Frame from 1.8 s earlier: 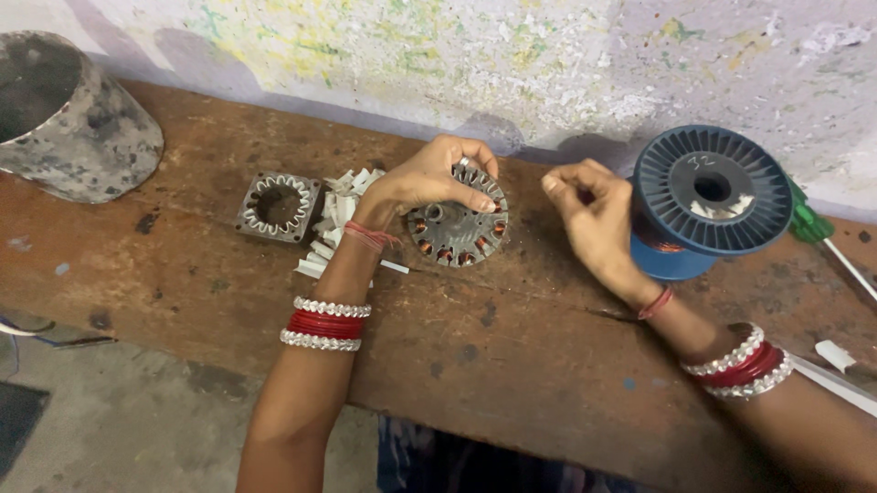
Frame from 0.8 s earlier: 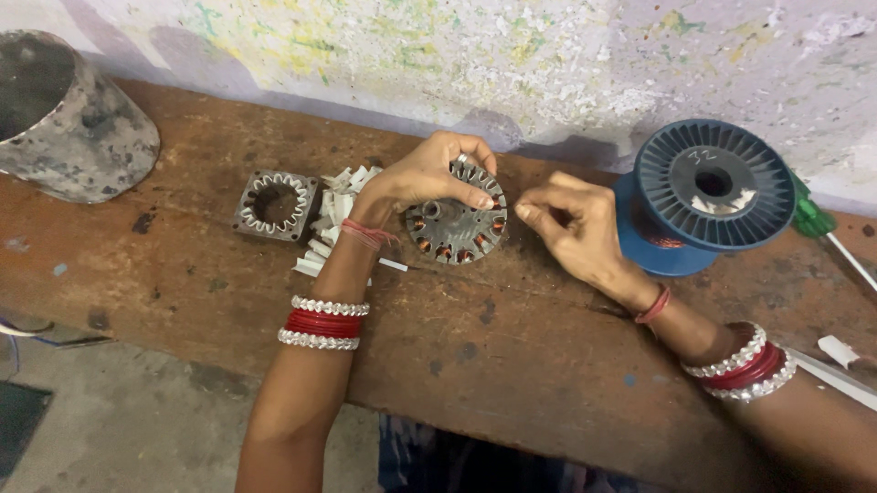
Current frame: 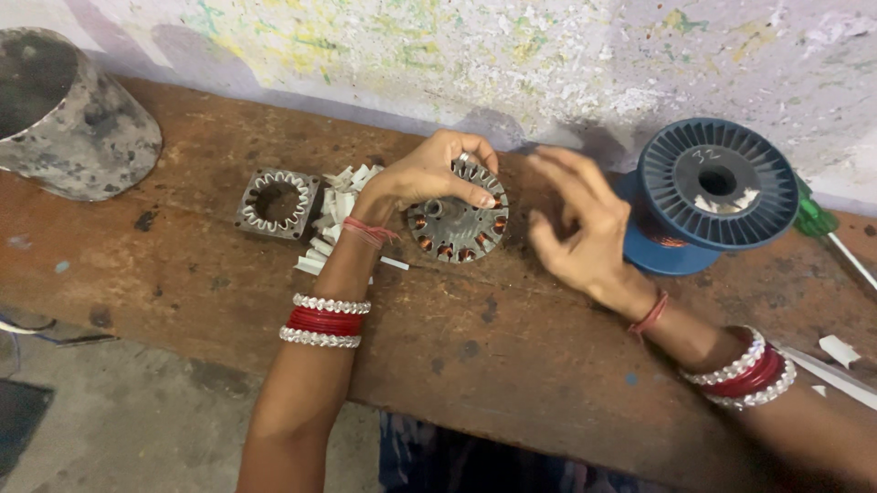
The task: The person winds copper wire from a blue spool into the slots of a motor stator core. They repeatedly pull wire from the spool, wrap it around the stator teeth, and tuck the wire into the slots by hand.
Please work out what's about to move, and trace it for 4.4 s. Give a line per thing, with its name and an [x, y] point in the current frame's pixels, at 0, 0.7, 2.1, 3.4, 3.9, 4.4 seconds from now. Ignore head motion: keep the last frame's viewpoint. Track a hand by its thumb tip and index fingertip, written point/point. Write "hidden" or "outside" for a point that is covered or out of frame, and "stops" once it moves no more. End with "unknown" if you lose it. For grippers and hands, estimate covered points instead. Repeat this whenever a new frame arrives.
right hand: [539, 214]/[537, 158] [544, 188]/[539, 185] [510, 214]/[509, 203] [520, 199]/[522, 197] [545, 183]/[545, 181] [530, 207]/[513, 171]

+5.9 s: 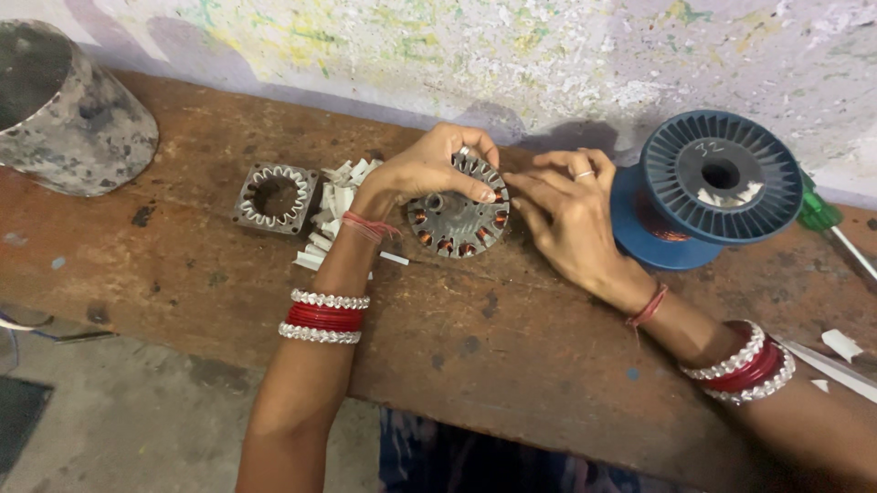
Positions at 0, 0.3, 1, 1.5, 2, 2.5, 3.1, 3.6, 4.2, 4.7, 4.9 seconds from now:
right hand: [519, 204]/[512, 179] [531, 189]/[533, 185] [524, 208]/[516, 184] [547, 172]/[551, 179] [528, 194]/[519, 166] [533, 203]/[523, 198] [527, 180]/[530, 175] [508, 189]/[509, 183] [528, 180]/[527, 177] [539, 178]/[520, 153] [528, 202]/[507, 164]

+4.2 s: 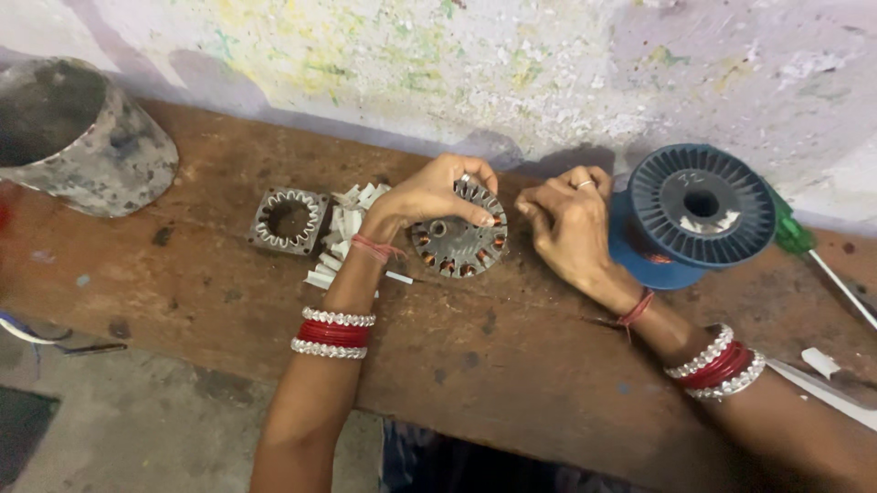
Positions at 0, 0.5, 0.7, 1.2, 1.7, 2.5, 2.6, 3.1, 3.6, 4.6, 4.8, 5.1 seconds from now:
round stator core with copper windings: [459, 230] [460, 230] [458, 231] [461, 231] [460, 231] [461, 228] [461, 228] [461, 230] [462, 229] [478, 238] stops
left hand: [488, 224]/[495, 197] [491, 225]/[499, 195] [489, 229]/[498, 198] [490, 227]/[498, 199] [490, 227]/[496, 199] [489, 220]/[496, 194] [489, 220]/[496, 193] [490, 221]/[495, 194] [493, 222]/[496, 198] [611, 176]/[656, 111] [614, 214]/[640, 120] [617, 199]/[615, 199]
right hand: [525, 206]/[524, 203] [535, 206]/[517, 183] [525, 228]/[504, 194] [517, 216]/[518, 212] [516, 213]/[518, 209] [524, 221]/[520, 219] [523, 227]/[520, 224] [532, 207]/[535, 204] [552, 183]/[551, 182] [646, 246]/[672, 131] [657, 273]/[670, 128] [662, 244]/[683, 126]

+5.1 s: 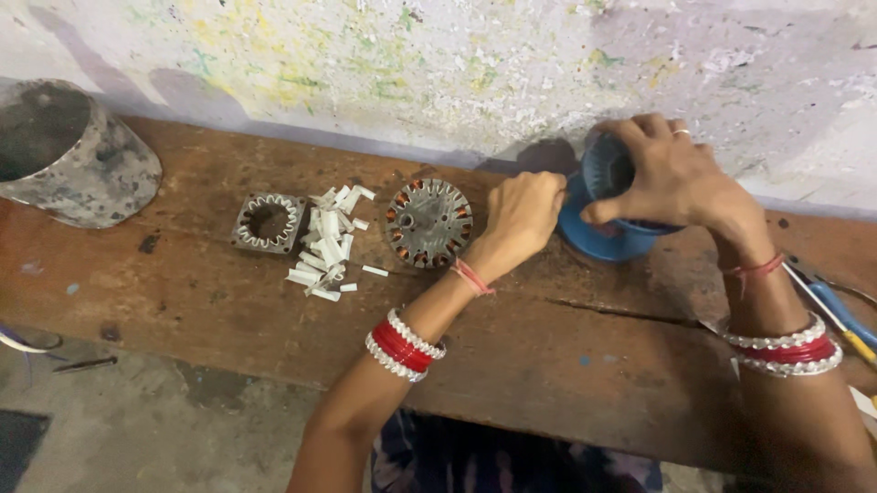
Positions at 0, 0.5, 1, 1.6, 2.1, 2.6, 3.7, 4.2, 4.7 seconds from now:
blue spool of copper wire: [625, 194] [639, 169] [628, 148] [602, 128] [620, 108] [628, 144] [658, 111] [623, 157] [602, 128]
left hand: [557, 193]/[556, 194] [545, 158]/[539, 163] [574, 171]/[529, 102] [602, 206]/[542, 123] [584, 186]/[596, 205] [599, 230]/[590, 232] [592, 216]/[504, 136] [514, 145]/[512, 99] [534, 168]/[609, 190]
right hand: [593, 230]/[606, 128] [636, 167]/[658, 93] [657, 139]/[673, 67] [641, 119]/[661, 44] [674, 89]/[690, 46] [626, 137]/[670, 57] [717, 85]/[722, 32] [670, 119]/[644, 72] [622, 135]/[671, 47]

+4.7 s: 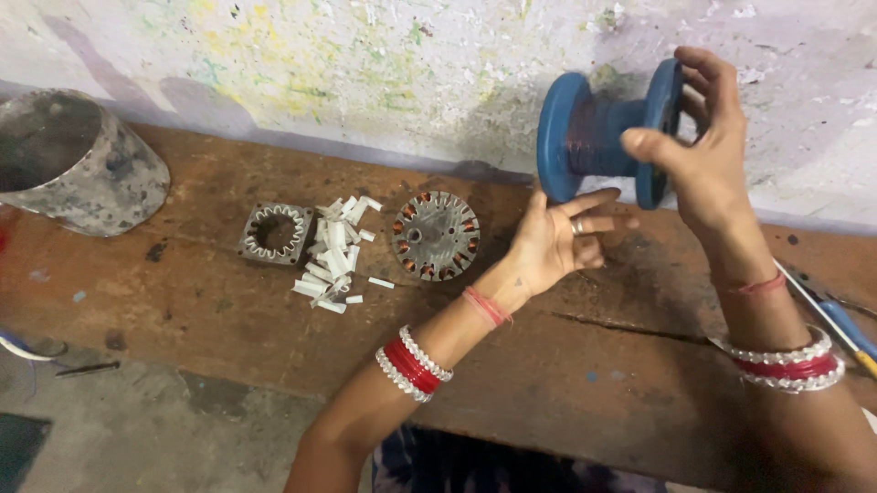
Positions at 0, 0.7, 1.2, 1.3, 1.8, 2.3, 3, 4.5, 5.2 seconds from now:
blue spool of copper wire: [610, 136] [632, 148] [653, 138] [626, 137] [659, 197] [647, 132] [634, 228] [636, 157] [666, 119]
left hand: [540, 175]/[616, 197] [558, 165]/[568, 195] [584, 208]/[579, 229] [609, 227]/[598, 247] [563, 174]/[564, 186] [592, 199]/[591, 229] [543, 161]/[552, 178] [589, 198]/[591, 201] [592, 204]/[597, 225]
right hand: [629, 143]/[679, 56] [621, 161]/[675, 68] [735, 110]/[690, 62] [659, 140]/[688, 59] [706, 163]/[641, 120] [697, 108]/[709, 57] [631, 238]/[608, 160] [641, 159]/[671, 86] [716, 100]/[754, 38]

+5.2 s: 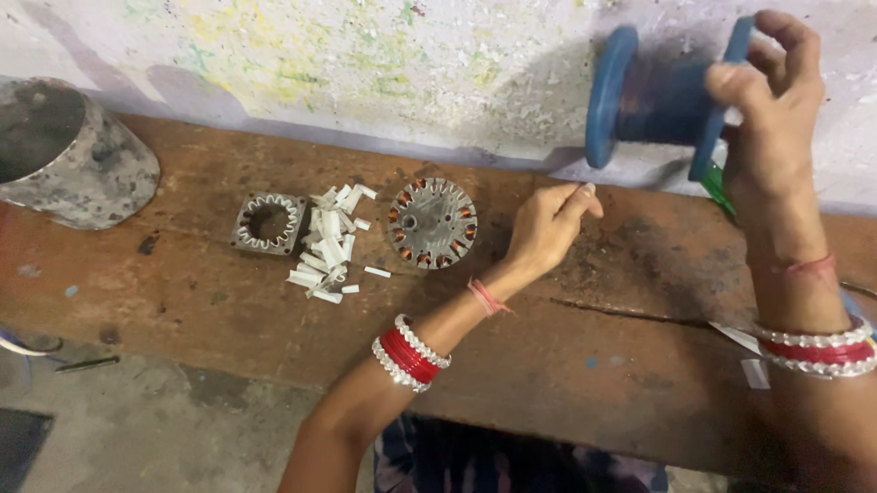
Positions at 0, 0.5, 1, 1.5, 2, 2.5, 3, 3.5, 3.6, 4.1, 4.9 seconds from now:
blue spool of copper wire: [667, 101] [625, 222] [628, 150] [601, 146] [541, 165] [606, 122] [621, 136] [621, 169] [631, 179] [619, 167] [649, 180]
left hand: [591, 190]/[596, 212] [555, 150]/[558, 165] [521, 143]/[535, 160] [536, 166]/[536, 170] [534, 202]/[539, 202] [543, 181]/[560, 193] [535, 188]/[526, 153] [553, 182]/[559, 169] [558, 182]/[559, 169] [555, 166]/[551, 150] [568, 227]/[573, 159]
right hand: [719, 80]/[759, 15] [651, 218]/[603, 135] [718, 74]/[639, 86] [700, 75]/[636, 105] [614, 147]/[627, 127] [688, 78]/[687, 76] [697, 113]/[696, 82] [676, 123]/[672, 91] [670, 109]/[683, 67] [651, 125]/[666, 112] [716, 129]/[710, 110]

